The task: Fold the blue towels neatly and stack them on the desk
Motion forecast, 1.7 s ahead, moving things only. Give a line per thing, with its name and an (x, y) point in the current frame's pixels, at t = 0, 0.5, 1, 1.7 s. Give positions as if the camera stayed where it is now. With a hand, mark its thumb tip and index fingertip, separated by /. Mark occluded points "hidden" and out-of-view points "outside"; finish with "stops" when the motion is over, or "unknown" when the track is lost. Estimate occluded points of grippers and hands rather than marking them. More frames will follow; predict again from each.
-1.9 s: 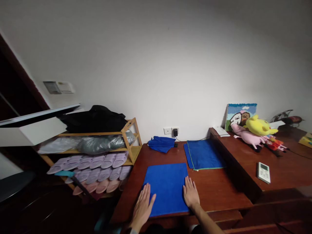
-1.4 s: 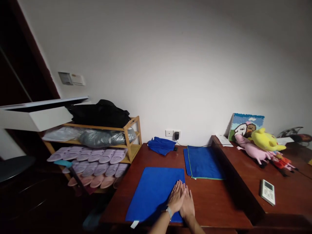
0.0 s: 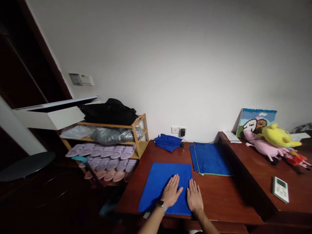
left hand: (180, 189)/(179, 176) (185, 190)/(184, 178) (184, 191)/(183, 178) (188, 173)/(187, 165)
right hand: (187, 189)/(190, 181) (188, 185)/(189, 177) (186, 172)/(188, 166) (186, 173)/(186, 166)

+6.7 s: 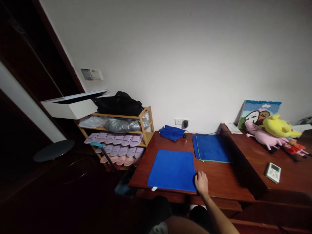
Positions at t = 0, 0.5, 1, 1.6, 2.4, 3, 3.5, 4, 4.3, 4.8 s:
right hand: (197, 175)/(196, 174) (198, 175)/(196, 174) (198, 175)/(196, 173) (190, 180)/(191, 172) (190, 181)/(191, 172) (190, 176)/(191, 168) (189, 171)/(191, 165) stops

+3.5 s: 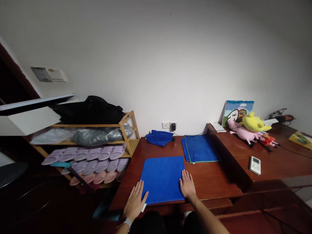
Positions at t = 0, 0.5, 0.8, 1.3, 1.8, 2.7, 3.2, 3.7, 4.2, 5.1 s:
left hand: (147, 192)/(144, 180) (167, 181)/(166, 172) (178, 179)/(176, 170) (141, 184)/(139, 174) (141, 183)/(140, 174) (180, 174)/(179, 164) (149, 174)/(146, 166) (149, 174)/(146, 166) (149, 174)/(146, 166) (178, 164)/(176, 159)
right hand: (181, 179)/(183, 171) (181, 179)/(182, 171) (181, 180)/(182, 172) (181, 179)/(182, 172) (179, 170)/(181, 163) (180, 171)/(180, 164) (179, 170)/(181, 163) (179, 166)/(181, 161) (179, 163)/(181, 157) (179, 164)/(180, 158)

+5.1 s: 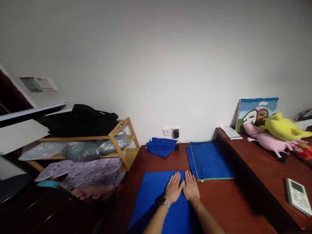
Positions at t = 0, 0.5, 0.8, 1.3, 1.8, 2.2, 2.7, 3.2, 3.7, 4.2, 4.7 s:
blue towel with white tag: (161, 201) (161, 201) (161, 201) (161, 201) (161, 201) (161, 201) (161, 201) (161, 201) (155, 211) outside outside
stack of blue towels with green trim: (211, 160) (211, 160) (211, 160) (211, 160) (210, 160) (215, 175) (231, 225) hidden hidden hidden hidden
left hand: (183, 182)/(181, 173) (153, 180)/(150, 172) (146, 185)/(145, 177) (139, 205)/(141, 196) (138, 205)/(140, 197) (136, 208)/(140, 197) (132, 217)/(135, 206) outside outside outside/(107, 232) (171, 214)/(175, 206)
right hand: (184, 181)/(185, 172) (184, 180)/(186, 172) (184, 180)/(186, 171) (188, 178)/(185, 172) (200, 177)/(201, 169) (201, 191)/(202, 181) (203, 224)/(204, 207) outside/(185, 223) outside outside/(214, 224) (278, 213)/(264, 204)

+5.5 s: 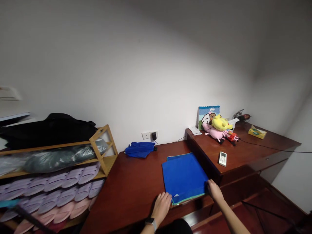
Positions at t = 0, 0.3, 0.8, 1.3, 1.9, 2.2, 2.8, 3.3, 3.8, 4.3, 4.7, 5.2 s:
blue towel with white tag: (184, 176) (185, 177) (185, 178) (185, 176) (182, 158) stops
stack of blue towels with green trim: (185, 178) (185, 178) (185, 178) (179, 170) (177, 154) (178, 154) (179, 156) (179, 156) (179, 156) hidden hidden hidden
long blue towel with white tag: (139, 149) (139, 149) (139, 149) (139, 149) (139, 149) (139, 149) (139, 149) (139, 149) (136, 152) (124, 128) (132, 159) (140, 222)
left hand: (170, 196)/(173, 198) (169, 201)/(172, 202) (154, 199)/(156, 193) (123, 199)/(123, 192) (123, 199)/(124, 193) (123, 200)/(124, 193) (122, 202)/(124, 194) (122, 205)/(124, 196) (121, 205)/(124, 195) (121, 202)/(124, 194) (125, 192)/(126, 187) (136, 195)/(138, 186)
right hand: (210, 183)/(206, 183) (211, 185)/(207, 185) (188, 182)/(189, 173) (177, 186)/(180, 175) (175, 164)/(179, 158) (175, 161)/(179, 155) (154, 163)/(154, 161) (143, 158)/(144, 157) (141, 149)/(140, 147) (132, 117)/(125, 107) (142, 120)/(131, 103) (146, 142)/(129, 126)

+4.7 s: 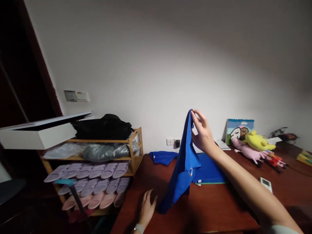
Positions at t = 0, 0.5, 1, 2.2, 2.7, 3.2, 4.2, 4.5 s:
long blue towel with white tag: (184, 166) outside outside outside outside outside (174, 202) (174, 205)
left hand: (155, 194)/(155, 189) (205, 210)/(202, 199) outside/(171, 226) (133, 209)/(132, 197) (94, 208)/(88, 200) (112, 199)/(106, 197) (126, 222)/(127, 223) (122, 227)/(123, 225)
right hand: (194, 127)/(193, 111) (212, 153)/(221, 136) (223, 163)/(214, 147) outside outside outside (230, 220)/(228, 218) (235, 227)/(232, 226)

